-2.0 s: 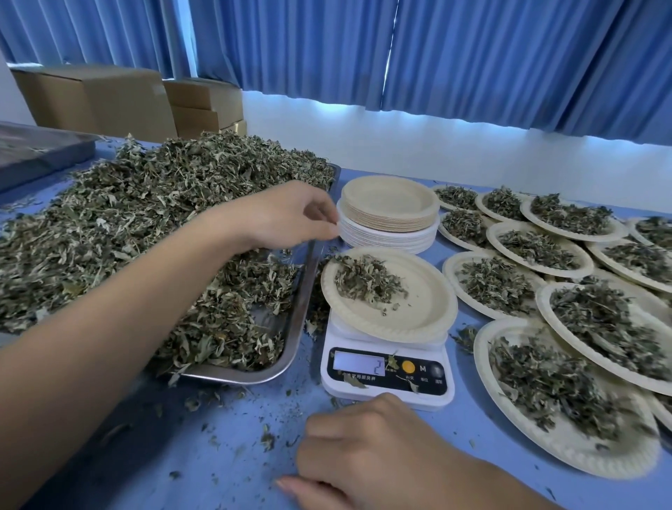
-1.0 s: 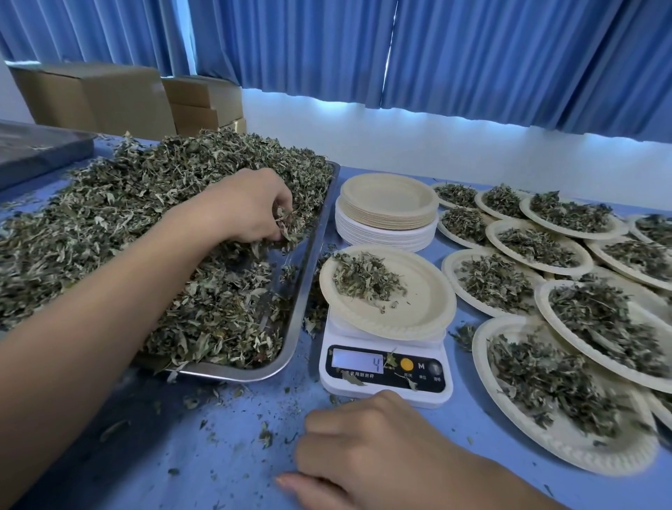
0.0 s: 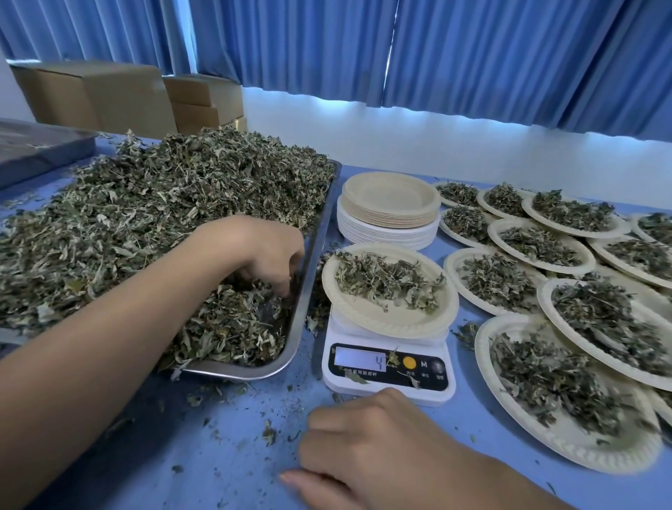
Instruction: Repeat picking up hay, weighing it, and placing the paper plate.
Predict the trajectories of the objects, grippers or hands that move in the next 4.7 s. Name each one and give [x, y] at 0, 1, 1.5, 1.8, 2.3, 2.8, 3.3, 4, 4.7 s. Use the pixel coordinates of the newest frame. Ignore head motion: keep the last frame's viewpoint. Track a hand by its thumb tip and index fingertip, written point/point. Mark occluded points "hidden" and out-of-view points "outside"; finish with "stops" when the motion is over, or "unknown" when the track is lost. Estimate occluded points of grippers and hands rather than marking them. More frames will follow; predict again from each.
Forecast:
pinch of dried hay leaves: hidden hidden hidden hidden [266, 330] [290, 279] [285, 241] [286, 277] hidden
left hand: [284, 295]/[281, 279] [265, 299]/[271, 295] [365, 237]/[365, 233] [296, 282]/[277, 284] [247, 362]/[278, 328] [291, 282]/[293, 275] [288, 244]/[285, 244] [295, 287]/[295, 280] [380, 333]/[364, 233]
right hand: [281, 454]/[331, 469] [278, 454]/[327, 468] [280, 452]/[329, 464] [278, 456]/[327, 470] [277, 458]/[328, 468] [277, 460]/[325, 472] [278, 459]/[326, 473] [282, 467]/[330, 477] [449, 280]/[463, 289]

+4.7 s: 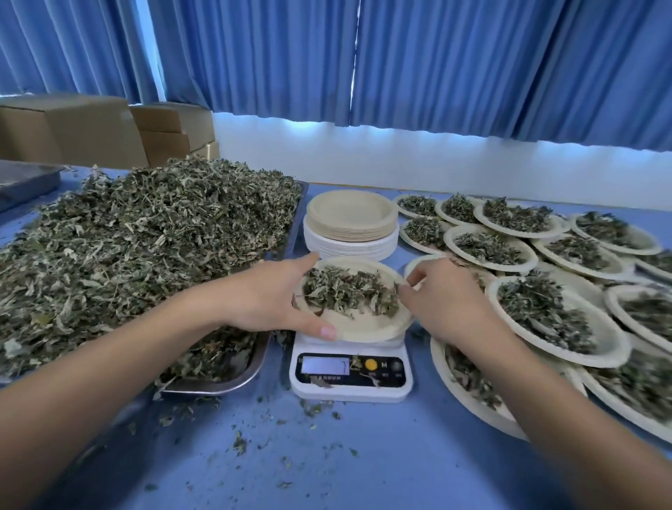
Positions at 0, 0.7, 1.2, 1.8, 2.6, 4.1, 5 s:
beige paper plate: [354, 299] [552, 249] [582, 280] [576, 263] stops
left hand: [338, 339]/[324, 249] [582, 282]/[539, 194] [595, 297]/[570, 223] [442, 201]/[435, 189] [346, 227]/[351, 226] [342, 211]/[343, 215] [342, 223]/[347, 223]
right hand: [404, 286]/[418, 293] [610, 251]/[614, 255] [654, 274]/[648, 285] [440, 212]/[435, 217] [364, 225]/[360, 228] [360, 207]/[361, 210] [352, 222]/[350, 229]

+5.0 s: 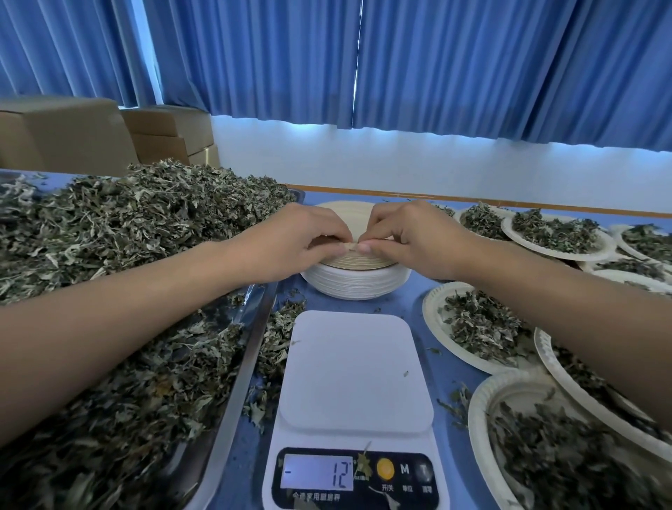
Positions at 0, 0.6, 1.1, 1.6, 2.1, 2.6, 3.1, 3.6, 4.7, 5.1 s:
beige paper plate: [355, 223] [356, 220] [356, 220] [355, 214] [350, 233] [360, 354] stops
bunch of dried hay leaves: hidden hidden hidden hidden hidden hidden [227, 368] [240, 364] [277, 242] [365, 346]
left hand: [344, 247]/[350, 246] [340, 238]/[351, 241] [342, 238]/[351, 243] [349, 234]/[353, 238] [326, 261]/[330, 256] [241, 312]/[252, 297] [214, 432]/[244, 357] [228, 381]/[231, 364] [285, 248]/[274, 261] [366, 275]/[361, 280]
right hand: [357, 246]/[355, 254] [363, 242]/[355, 246] [360, 241]/[356, 250] [383, 232]/[395, 236] [373, 252]/[382, 255] [302, 493]/[343, 494] outside outside outside outside

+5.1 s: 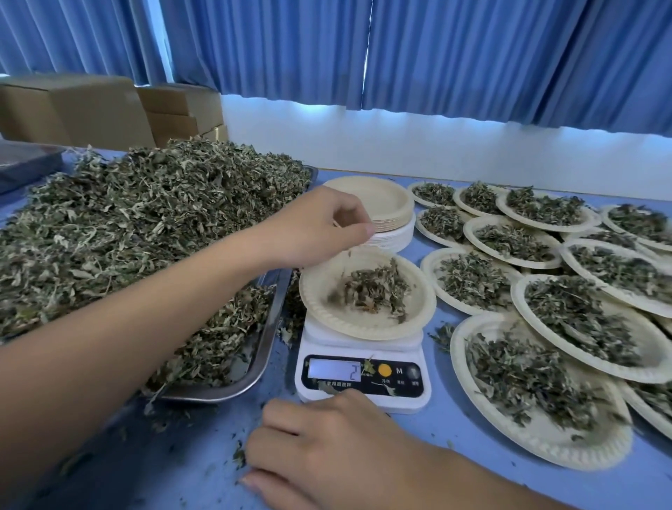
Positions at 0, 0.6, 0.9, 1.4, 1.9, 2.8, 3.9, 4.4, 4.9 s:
pinch of dried hay leaves: hidden [266, 288] [280, 257] [271, 246] [332, 277] hidden hidden hidden hidden
pinch of dried hay leaves: hidden hidden hidden hidden hidden [265, 301] [262, 253] [303, 216] hidden
left hand: [374, 230]/[370, 234] [259, 305]/[266, 281] [280, 269]/[281, 248] [263, 254]/[275, 243] [318, 238]/[321, 235] [253, 325]/[254, 298] [261, 264]/[268, 257] [315, 226]/[310, 217] [300, 243]/[308, 244]

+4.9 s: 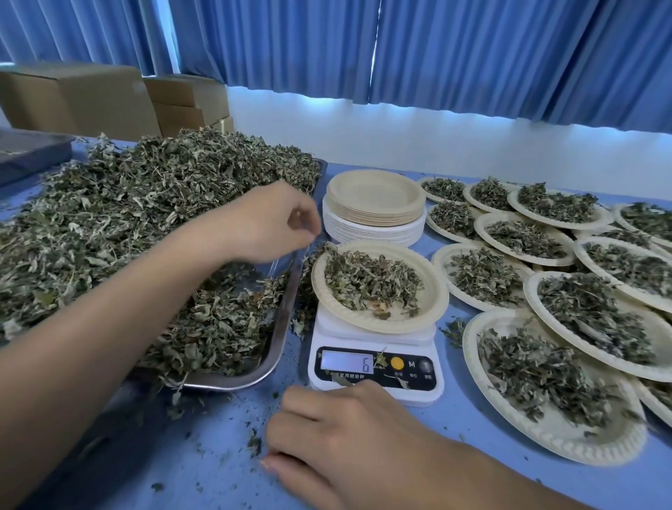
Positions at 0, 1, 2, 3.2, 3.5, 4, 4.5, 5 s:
beige paper plate: [380, 286] [380, 286] [484, 254] outside outside outside hidden hidden
left hand: [313, 235]/[321, 236] [258, 282]/[278, 270] [509, 291]/[496, 182] outside outside [412, 173]/[410, 177] [357, 226]/[367, 212] [350, 261]/[366, 215]
right hand: [262, 440]/[280, 444] [268, 439]/[296, 449] [527, 249]/[528, 256] outside outside [458, 186]/[447, 194] [383, 217]/[377, 214] [381, 258]/[376, 219]

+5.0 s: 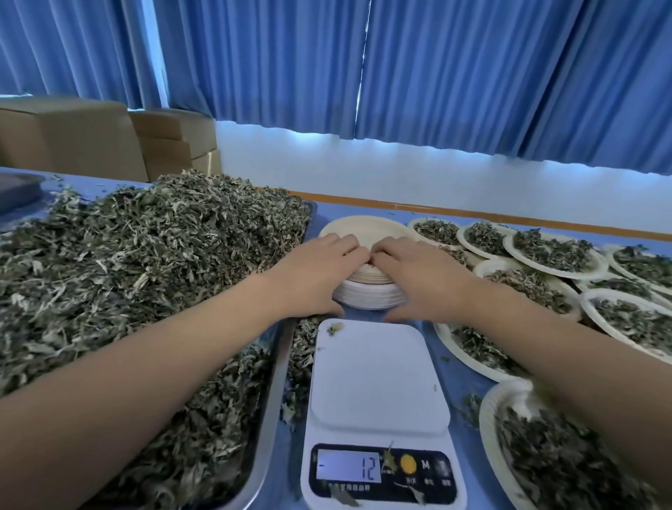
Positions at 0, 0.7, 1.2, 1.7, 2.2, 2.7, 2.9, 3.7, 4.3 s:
beige paper plate: [368, 238] [368, 238] [369, 243] [368, 243] [372, 240] [378, 235] [369, 270] [374, 362] [374, 362]
left hand: [345, 318]/[361, 268] [356, 295]/[357, 271] [358, 265]/[369, 262] [360, 258]/[369, 255] [370, 254]/[375, 255] [369, 238]/[364, 241] [334, 211]/[328, 234] [234, 453]/[269, 370] [235, 401]/[239, 380]
right hand: [378, 316]/[371, 271] [373, 282]/[370, 269] [382, 265]/[370, 262] [402, 252]/[392, 266] [414, 247]/[394, 258] [392, 240]/[391, 241] [409, 303]/[393, 291] outside outside

